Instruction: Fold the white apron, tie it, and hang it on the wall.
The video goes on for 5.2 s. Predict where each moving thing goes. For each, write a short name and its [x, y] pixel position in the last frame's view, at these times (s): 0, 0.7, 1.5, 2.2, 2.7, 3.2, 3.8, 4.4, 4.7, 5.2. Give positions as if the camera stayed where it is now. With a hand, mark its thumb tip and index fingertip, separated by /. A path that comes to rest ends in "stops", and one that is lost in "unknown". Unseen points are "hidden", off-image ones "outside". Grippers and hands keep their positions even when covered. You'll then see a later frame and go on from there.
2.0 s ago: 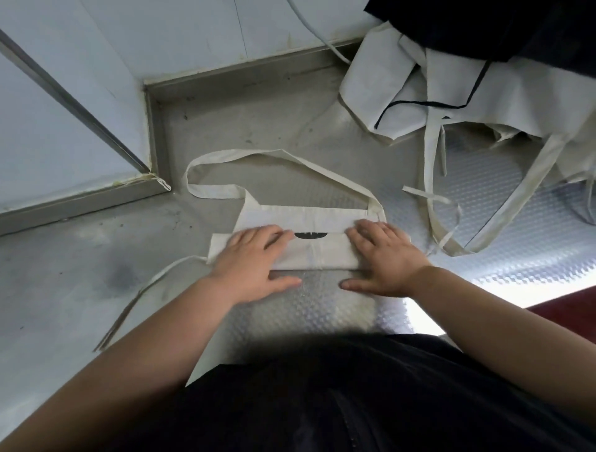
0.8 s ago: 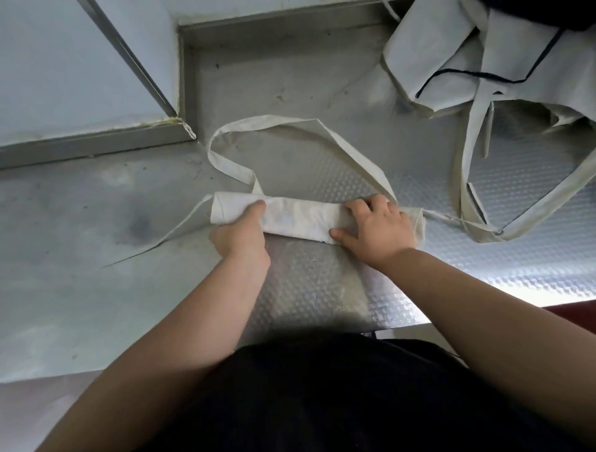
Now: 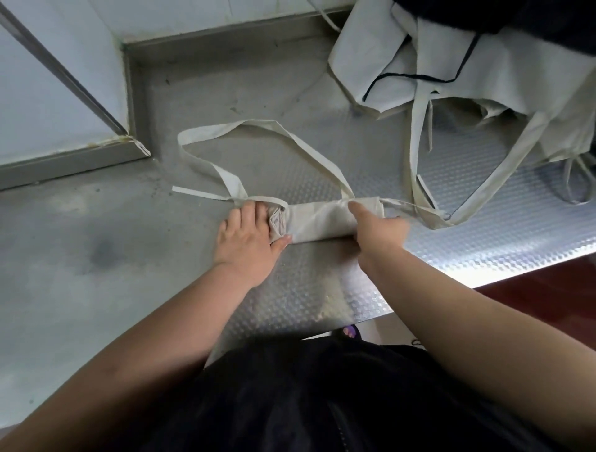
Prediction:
white apron: [315, 222] [288, 225] [281, 221] [281, 229] [274, 233] [279, 226] [285, 228] [283, 229] [282, 229] [279, 222]
left hand: [288, 232]/[257, 199] [289, 239]/[288, 215] [280, 215]/[279, 214] [282, 211]/[291, 204] [275, 208]/[282, 218] [276, 215]/[282, 202] [245, 213]/[247, 217] [241, 220]/[230, 226] [241, 230]/[246, 226] [257, 255]/[246, 221]
right hand: [350, 200]/[381, 218] [299, 232]/[290, 202] [289, 212]/[282, 212] [280, 212]/[285, 231] [272, 227]/[305, 223] [282, 198]/[287, 204] [321, 220]/[324, 230] [325, 210]/[358, 212] [319, 238]/[309, 225] [319, 242]/[322, 224]

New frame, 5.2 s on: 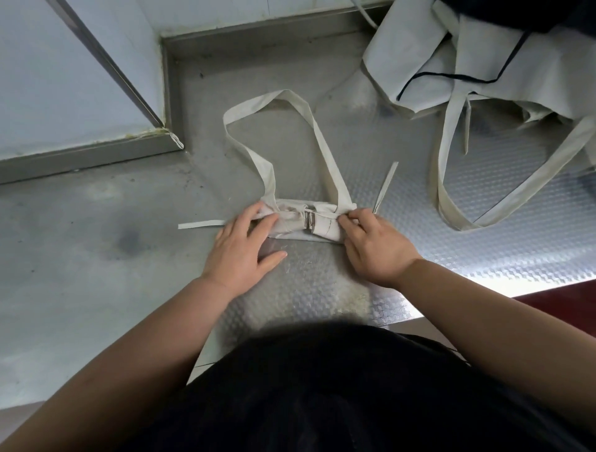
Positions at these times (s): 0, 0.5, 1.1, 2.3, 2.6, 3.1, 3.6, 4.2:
white apron: [307, 220] [306, 208] [302, 200] [300, 212] [294, 208] [293, 238] [289, 240] [294, 247]
left hand: [284, 252]/[274, 218] [269, 217]/[268, 207] [282, 206]/[262, 212] [291, 200]/[278, 208] [289, 210]/[275, 210] [287, 212]/[285, 213] [281, 222]/[290, 217] [287, 227]/[289, 219]
right hand: [346, 242]/[350, 225] [340, 223]/[348, 210] [329, 198]/[334, 198] [304, 200]/[320, 229] [312, 222]/[303, 217] [289, 208]/[308, 229] [288, 207]/[306, 234] [286, 233]/[287, 238]

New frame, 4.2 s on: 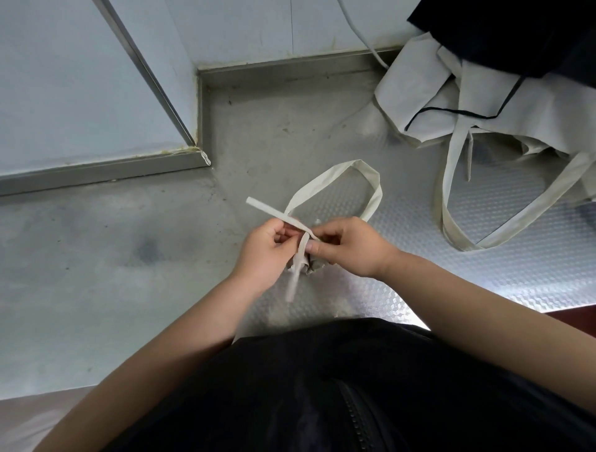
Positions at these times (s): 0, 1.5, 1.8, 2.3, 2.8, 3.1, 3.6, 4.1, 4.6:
white apron: [307, 256] [307, 257] [304, 258] [311, 260] [311, 255] [317, 253] [319, 252] [324, 252] [319, 251]
left hand: [302, 238]/[304, 231] [305, 231]/[309, 232] [301, 226]/[305, 227] [306, 229]/[310, 228] [307, 221]/[312, 222] [308, 222]/[314, 222] [308, 223]/[313, 226] [308, 226]/[315, 231] [292, 243]/[296, 249]
right hand: [301, 243]/[302, 248] [319, 243]/[309, 249] [309, 237]/[308, 244] [320, 256]/[315, 255] [307, 229]/[309, 236] [315, 220]/[331, 245] [332, 222]/[321, 218] [332, 222]/[334, 236] [352, 236]/[347, 242]

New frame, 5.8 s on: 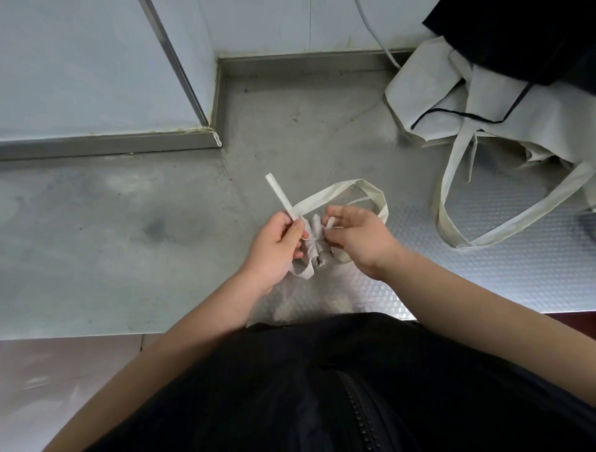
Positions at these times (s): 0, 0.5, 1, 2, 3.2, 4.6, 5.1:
white apron: [317, 242] [314, 247] [312, 249] [316, 249] [302, 243] [205, 197] [209, 271]
left hand: [298, 219]/[303, 228] [304, 219]/[312, 225] [298, 218]/[303, 223] [303, 232]/[306, 221] [268, 240]/[274, 242] [112, 102]/[119, 99] outside
right hand: [324, 235]/[319, 223] [314, 218]/[334, 236] [312, 225]/[322, 247] [304, 217]/[305, 226] [328, 229]/[326, 237] [256, 84]/[250, 104] outside

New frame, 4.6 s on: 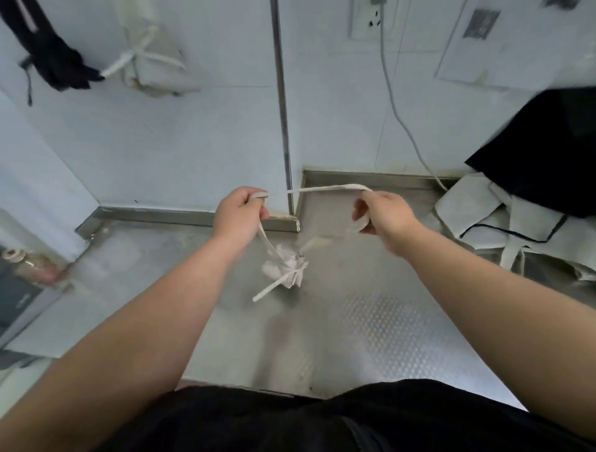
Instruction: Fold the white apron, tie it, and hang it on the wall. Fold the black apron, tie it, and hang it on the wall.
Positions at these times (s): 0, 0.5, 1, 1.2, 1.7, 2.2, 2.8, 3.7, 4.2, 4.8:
white apron: [287, 267] [297, 320] [218, 197] [154, 161] outside [121, 1] [83, 9] stops
left hand: [261, 197]/[270, 196] [187, 163]/[169, 154] outside outside outside outside outside outside outside outside
right hand: [356, 195]/[354, 208] [306, 141]/[317, 134] outside outside outside outside outside outside outside outside

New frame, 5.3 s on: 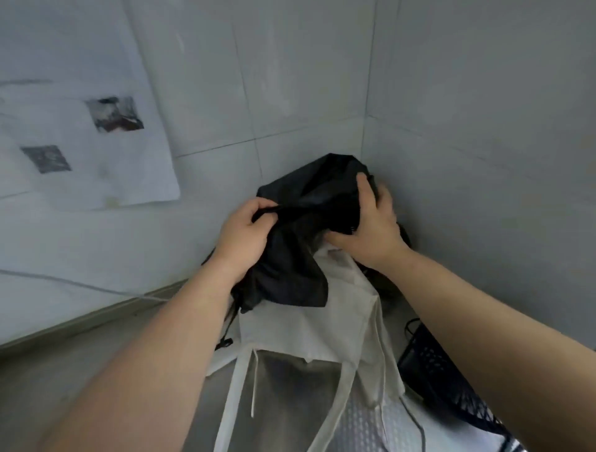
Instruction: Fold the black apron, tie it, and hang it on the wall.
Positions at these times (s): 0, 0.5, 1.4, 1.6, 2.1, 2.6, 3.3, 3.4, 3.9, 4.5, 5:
black apron: [298, 233] [55, 383] outside outside outside hidden hidden hidden hidden hidden hidden
left hand: [276, 210]/[286, 205] outside outside outside outside unknown
right hand: [324, 231]/[359, 172] [135, 282]/[145, 277] outside outside outside unknown

